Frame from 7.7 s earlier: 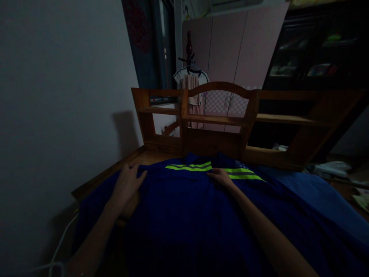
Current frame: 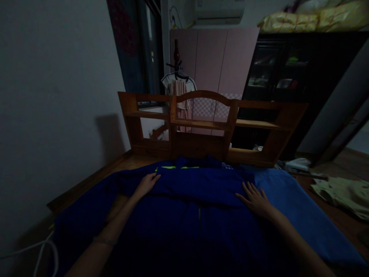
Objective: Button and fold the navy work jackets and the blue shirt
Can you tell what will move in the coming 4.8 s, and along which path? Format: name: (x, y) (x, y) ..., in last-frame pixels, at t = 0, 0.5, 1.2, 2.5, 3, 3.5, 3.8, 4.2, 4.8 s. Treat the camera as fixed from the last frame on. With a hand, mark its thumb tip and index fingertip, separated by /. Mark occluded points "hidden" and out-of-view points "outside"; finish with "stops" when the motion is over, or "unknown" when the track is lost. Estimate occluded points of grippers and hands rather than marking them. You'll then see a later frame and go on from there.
navy work jacket with reflective stripes: (195, 215) (195, 217) (197, 215) (186, 215) (182, 221) (192, 222) (193, 219) (193, 219) (189, 209)
right hand: (238, 195)/(239, 183) (241, 178)/(242, 171) (157, 198)/(158, 179) (150, 195)/(150, 182) (184, 152)/(187, 142) unknown

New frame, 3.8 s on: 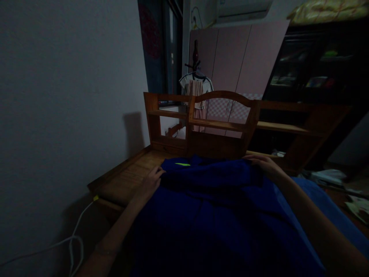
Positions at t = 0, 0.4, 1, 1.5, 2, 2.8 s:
navy work jacket with reflective stripes: (210, 215) (209, 216) (205, 205) (204, 204) (206, 204) (208, 208)
left hand: (158, 178)/(167, 172) (167, 184)/(172, 182) (177, 156)/(176, 157) (172, 154)/(172, 155) (172, 150)/(171, 149) (232, 202)/(234, 194)
right hand: (253, 162)/(246, 157) (255, 176)/(258, 174) (259, 203)/(248, 199) (225, 194)/(214, 182) (156, 192)/(156, 194) (254, 185)/(259, 186)

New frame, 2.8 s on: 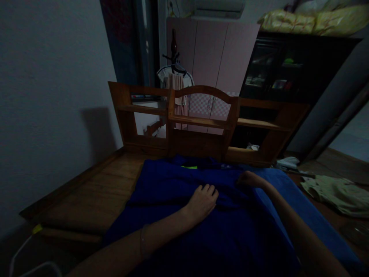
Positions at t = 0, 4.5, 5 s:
navy work jacket with reflective stripes: (193, 214) (201, 197) (199, 196)
left hand: (217, 205)/(220, 196) (156, 155)/(153, 160) unknown
right hand: (237, 182)/(241, 182) (259, 169)/(256, 168) (257, 183)/(258, 182)

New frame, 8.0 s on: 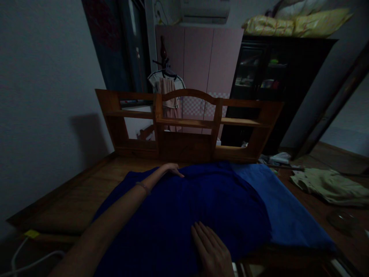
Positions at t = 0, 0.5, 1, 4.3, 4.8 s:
navy work jacket with reflective stripes: (182, 215) (177, 222) (184, 152) (285, 179) (288, 208)
right hand: (199, 248)/(192, 228) (223, 235)/(204, 214) (242, 149)/(227, 119) (277, 235)/(273, 219) (275, 230)/(271, 224)

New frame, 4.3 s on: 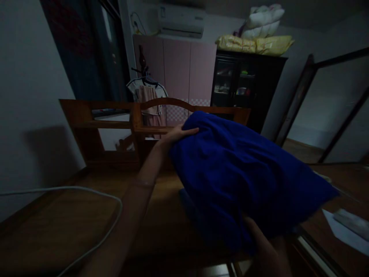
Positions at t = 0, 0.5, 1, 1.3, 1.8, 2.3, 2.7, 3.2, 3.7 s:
navy work jacket with reflective stripes: (245, 177) (254, 202) (247, 200) (243, 203) (243, 202) (230, 196) (224, 195) (239, 196) (239, 200)
left hand: (204, 133)/(203, 130) (232, 168)/(229, 163) (243, 196)/(240, 185) (225, 184)/(220, 174) (192, 179)/(194, 172) (171, 176)/(175, 177) (170, 178)/(174, 179) (172, 180)/(176, 181) (176, 182)/(176, 183)
right hand: (240, 229)/(239, 215) (244, 224)/(242, 219) (278, 210)/(272, 203) (252, 197)/(253, 185) (231, 199)/(232, 183) (199, 192)/(199, 177) (197, 183)/(196, 172) (204, 173)/(205, 169) (204, 171)/(204, 168)

